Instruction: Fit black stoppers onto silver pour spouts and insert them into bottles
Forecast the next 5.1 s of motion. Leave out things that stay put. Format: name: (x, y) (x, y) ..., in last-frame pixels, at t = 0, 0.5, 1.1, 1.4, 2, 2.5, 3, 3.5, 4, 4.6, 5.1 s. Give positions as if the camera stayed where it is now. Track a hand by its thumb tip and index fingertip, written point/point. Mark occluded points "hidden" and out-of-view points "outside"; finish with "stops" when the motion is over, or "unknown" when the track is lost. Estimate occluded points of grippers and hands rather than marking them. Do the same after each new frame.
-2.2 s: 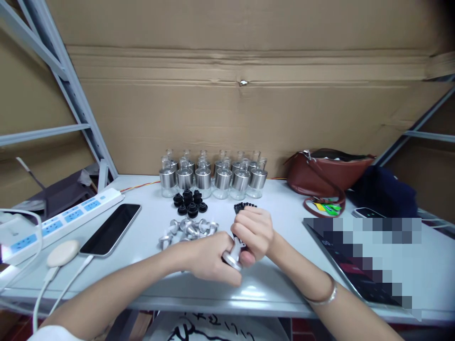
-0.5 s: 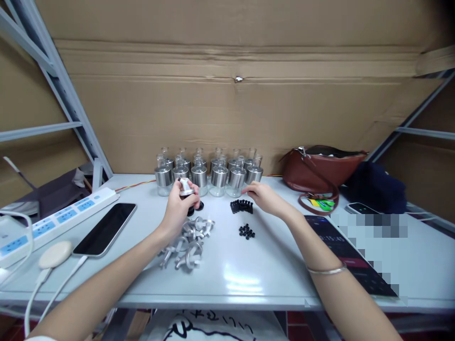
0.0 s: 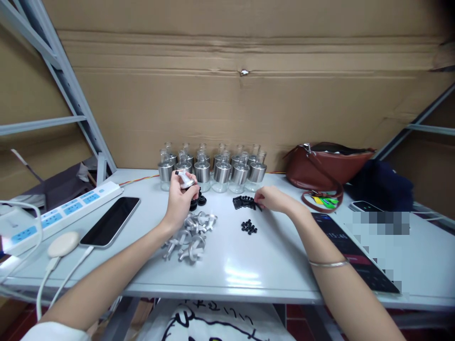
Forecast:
silver pour spout: (186, 180) (188, 183) (202, 205) (203, 203) (216, 206) (212, 202) (217, 201) (217, 202) (217, 199) (214, 200) (201, 191)
black ribbed stopper: hidden hidden hidden hidden hidden (203, 204) hidden hidden hidden (207, 202) (195, 198)
tiny black spout cap: (177, 173) (181, 176) (208, 203) (210, 202) (220, 206) (222, 201) hidden hidden hidden (223, 195) (232, 188)
left hand: (199, 186)/(188, 178) (200, 189)/(190, 179) (211, 208)/(207, 203) (212, 208)/(208, 202) (216, 209)/(216, 209) (218, 207)/(211, 198) (223, 214)/(218, 209) (223, 212)/(216, 211) (219, 209)/(217, 209) (220, 200)/(212, 201) (207, 194)/(202, 192)
right hand: (263, 204)/(256, 206) (265, 206)/(255, 209) (265, 205)/(257, 210) (263, 202)/(256, 207) (222, 205)/(219, 204) (221, 204)/(221, 202) (224, 200)/(222, 201) (224, 202)/(224, 206) (223, 196)/(223, 209) (223, 198)/(224, 207) (233, 189)/(233, 194)

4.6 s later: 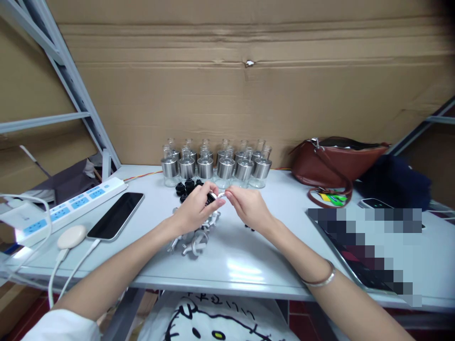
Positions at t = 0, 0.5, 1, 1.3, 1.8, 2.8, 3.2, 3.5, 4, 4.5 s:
silver pour spout: (217, 196) (203, 187) (205, 194) (205, 195) (207, 193) (207, 194) stops
black ribbed stopper: (210, 198) (198, 193) (200, 198) (200, 199) (201, 199) (201, 200) stops
tiny black spout cap: (226, 191) (235, 184) (240, 192) (248, 201) (254, 217) hidden hidden hidden hidden hidden
left hand: (223, 196)/(215, 197) (210, 190)/(205, 187) (211, 196)/(209, 193) (211, 196)/(209, 193) (212, 197)/(209, 195) (215, 200)/(211, 195) stops
right hand: (226, 194)/(227, 203) (236, 185)/(236, 190) (243, 190)/(239, 192) (254, 204)/(250, 206) (264, 224)/(252, 217) (264, 232)/(246, 218) (257, 237)/(240, 227) (260, 235)/(244, 229) (258, 230)/(248, 229) (253, 233)/(242, 222)

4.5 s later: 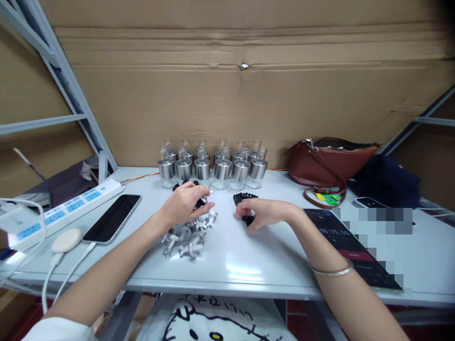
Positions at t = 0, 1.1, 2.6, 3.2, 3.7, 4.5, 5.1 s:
silver pour spout: (206, 197) (214, 204) (209, 197) (211, 195) (243, 168) (236, 175) (237, 173)
black ribbed stopper: (200, 203) (205, 206) (204, 196) (204, 196) (172, 156) (193, 194) hidden
left hand: (212, 203)/(210, 197) (222, 220)/(207, 202) (203, 185)/(193, 199) (206, 191)/(201, 193) (179, 164)/(178, 157) (197, 188)/(201, 188) (201, 193)/(206, 190)
right hand: (251, 234)/(239, 222) (218, 201)/(229, 213) (208, 201)/(216, 207) (212, 198)/(220, 208) (247, 164)/(244, 186) (240, 169)/(236, 186) (242, 169)/(237, 185)

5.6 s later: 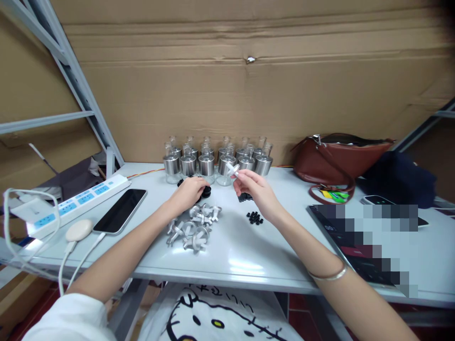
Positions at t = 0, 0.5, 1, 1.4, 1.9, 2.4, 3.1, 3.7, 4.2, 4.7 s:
silver pour spout: (232, 170) (223, 199) (222, 206) (220, 211) (218, 221) stops
left hand: (203, 187)/(211, 188) (197, 189)/(214, 181) (198, 250)/(227, 197) (201, 243)/(229, 200) (193, 171)/(196, 160) unknown
right hand: (236, 173)/(233, 180) (226, 201)/(226, 205) (219, 215)/(212, 210) (216, 218)/(210, 215) (216, 211)/(212, 203) (258, 154)/(279, 143) (242, 170)/(268, 138) (233, 174)/(221, 159) (233, 170)/(229, 151) (285, 147)/(280, 144)

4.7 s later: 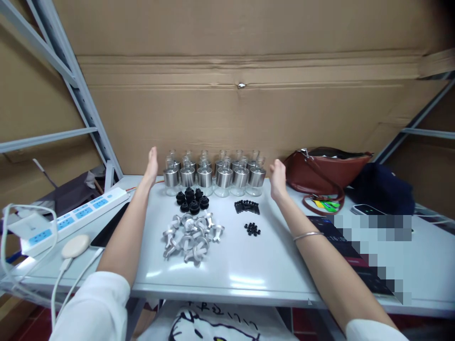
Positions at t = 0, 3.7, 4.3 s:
silver pour spout: (218, 232) (222, 193) (225, 202)
left hand: (152, 146)/(158, 146) (220, 194)/(214, 200) (227, 209)/(221, 201)
right hand: (277, 160)/(273, 158) (272, 240)/(270, 242) (228, 196)/(235, 210)

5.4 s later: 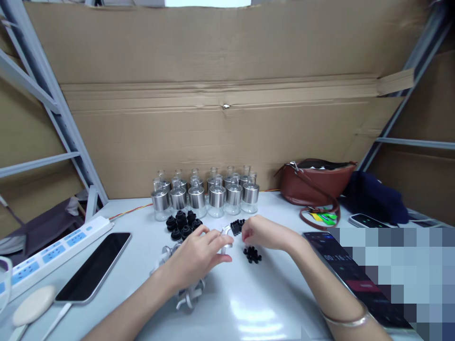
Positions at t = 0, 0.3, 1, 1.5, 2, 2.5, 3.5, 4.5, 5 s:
tiny black spout cap: hidden hidden (235, 244) (228, 225) (228, 224) (230, 229) (229, 226) (231, 228) (232, 228)
left hand: (231, 255)/(231, 245) (230, 256)/(230, 245) (230, 256)/(230, 244) (228, 251)/(228, 238) (228, 251)/(229, 240) (224, 248)/(228, 246) (225, 253)/(227, 244) stops
right hand: (251, 243)/(245, 246) (248, 247)/(243, 250) (240, 245)/(235, 249) (228, 230)/(229, 227) (229, 229)/(228, 225) (227, 231)/(234, 237) (232, 225)/(217, 224) (234, 230)/(220, 228) (233, 232)/(222, 228)

